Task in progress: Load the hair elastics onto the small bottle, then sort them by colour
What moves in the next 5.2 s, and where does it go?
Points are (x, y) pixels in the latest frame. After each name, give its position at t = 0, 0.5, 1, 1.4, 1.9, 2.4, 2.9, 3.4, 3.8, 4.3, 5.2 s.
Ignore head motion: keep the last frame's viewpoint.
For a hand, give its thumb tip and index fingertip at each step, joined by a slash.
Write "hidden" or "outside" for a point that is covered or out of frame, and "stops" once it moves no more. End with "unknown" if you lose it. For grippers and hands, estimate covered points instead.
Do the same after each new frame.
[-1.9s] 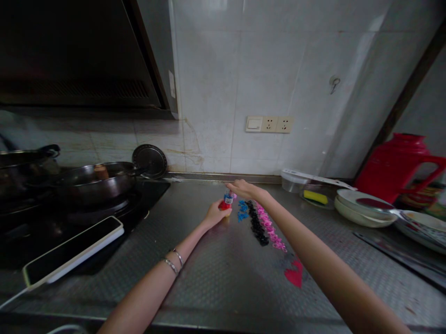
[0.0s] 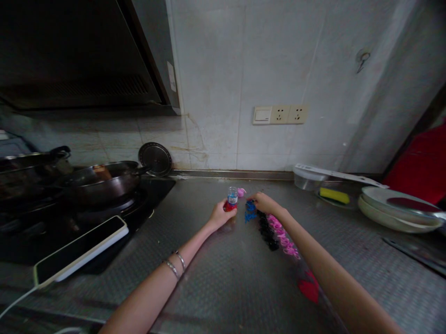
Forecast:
bunch of blue hair elastics: (251, 207) (251, 206) (251, 207) (251, 206) (248, 205) (248, 199) (237, 184) (233, 186) (231, 189) (232, 194) hidden
right hand: (256, 204)/(246, 201) (258, 206)/(247, 203) (255, 209)/(246, 203) (253, 208)/(246, 203) (251, 207)/(244, 201) (252, 201)/(246, 195) (241, 185)/(234, 177) (237, 189)/(230, 184) (236, 189)/(229, 187) (235, 184)/(229, 185) (234, 199)/(229, 184)

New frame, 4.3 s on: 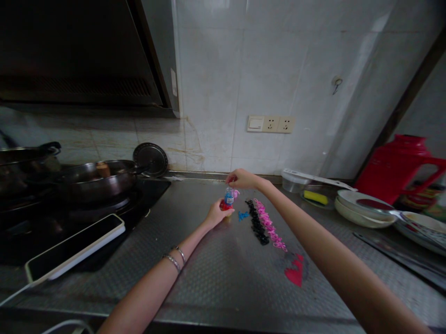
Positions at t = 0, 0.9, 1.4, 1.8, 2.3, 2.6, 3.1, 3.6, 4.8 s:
small bunch of blue hair elastics: (245, 214) (245, 214) (245, 214) (246, 215) (245, 215) (245, 214) (244, 195) (233, 188) hidden
right hand: (232, 185)/(226, 186) (230, 198)/(226, 185) (249, 211)/(243, 207) (248, 216)/(244, 215) (248, 215)/(246, 215) (248, 213)/(246, 213) (247, 198)/(244, 196) (238, 190)/(232, 191) (241, 217)/(239, 215)

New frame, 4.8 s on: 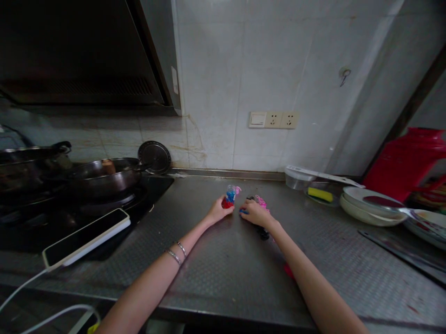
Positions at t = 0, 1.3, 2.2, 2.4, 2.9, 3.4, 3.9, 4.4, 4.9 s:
small clear bottle: (229, 199) (229, 200) (228, 201) (228, 200) (229, 201) (236, 205) stops
small bunch of blue hair elastics: (243, 212) (239, 186) hidden hidden hidden hidden hidden hidden hidden
bunch of black hair elastics: (264, 235) (264, 235) (264, 235) (264, 235) (264, 235) (264, 235) (264, 235) (262, 229) (259, 225)
left hand: (235, 208)/(232, 203) (234, 208)/(232, 202) (234, 209)/(231, 203) (234, 209)/(232, 202) (234, 212)/(232, 204) (217, 181)/(213, 174) (269, 244)/(263, 229) (266, 234)/(264, 229) (262, 231)/(262, 228)
right hand: (241, 213)/(239, 211) (242, 188)/(238, 186) (241, 183)/(233, 181) (255, 191)/(247, 188) (263, 203)/(256, 198) (270, 202)/(264, 197) stops

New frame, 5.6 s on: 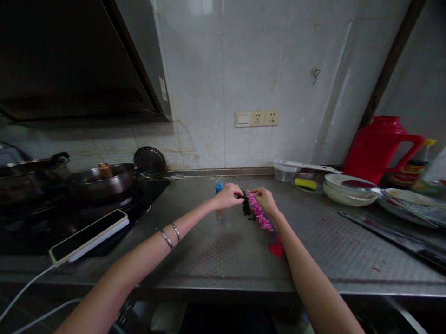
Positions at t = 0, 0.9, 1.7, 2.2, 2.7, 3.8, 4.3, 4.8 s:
bunch of black hair elastics: (241, 196) (219, 179) (221, 182) (220, 183) (219, 184) (219, 188) stops
left hand: (244, 200)/(244, 199) (219, 181)/(220, 181) (219, 183)/(220, 185) (219, 183)/(218, 185) (218, 178)/(220, 179) (215, 185)/(222, 185) (214, 177)/(220, 178) (206, 197)/(207, 197)
right hand: (256, 195)/(250, 192) (217, 196)/(220, 191) (217, 198)/(221, 194) stops

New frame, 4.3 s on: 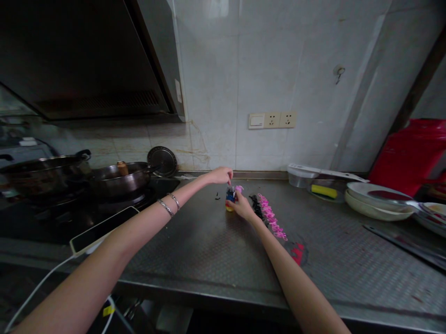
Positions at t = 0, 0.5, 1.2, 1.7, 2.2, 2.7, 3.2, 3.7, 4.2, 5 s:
single black hair elastic: (217, 199) (217, 197) hidden hidden hidden (231, 178) (231, 184) hidden hidden hidden
left hand: (226, 180)/(232, 181) (216, 199)/(217, 200) (214, 193)/(216, 195) (218, 194)/(217, 196) (218, 193)/(218, 195) (228, 179)/(229, 181) (224, 181)/(228, 177) (230, 189)/(231, 181) (234, 194)/(229, 182) (234, 196)/(232, 189)
right hand: (228, 202)/(231, 198) (227, 202)/(231, 198) (227, 202)/(231, 197) (227, 201)/(232, 199) (227, 201)/(231, 198) (227, 201)/(231, 198) (227, 201)/(231, 198) (228, 201)/(230, 197) (228, 204)/(230, 196) (269, 218)/(257, 220)

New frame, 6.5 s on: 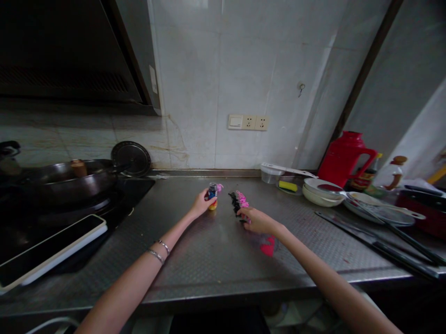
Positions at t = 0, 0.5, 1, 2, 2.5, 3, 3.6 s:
bunch of black hair elastics: (240, 215) (240, 215) (239, 213) (240, 212) (239, 203) (223, 185) (215, 183)
right hand: (248, 225)/(238, 216) (246, 220)/(237, 215) (243, 219)/(236, 208) (242, 215)/(239, 212) (242, 206)/(239, 206) (227, 185)/(225, 186) (219, 183)/(216, 184)

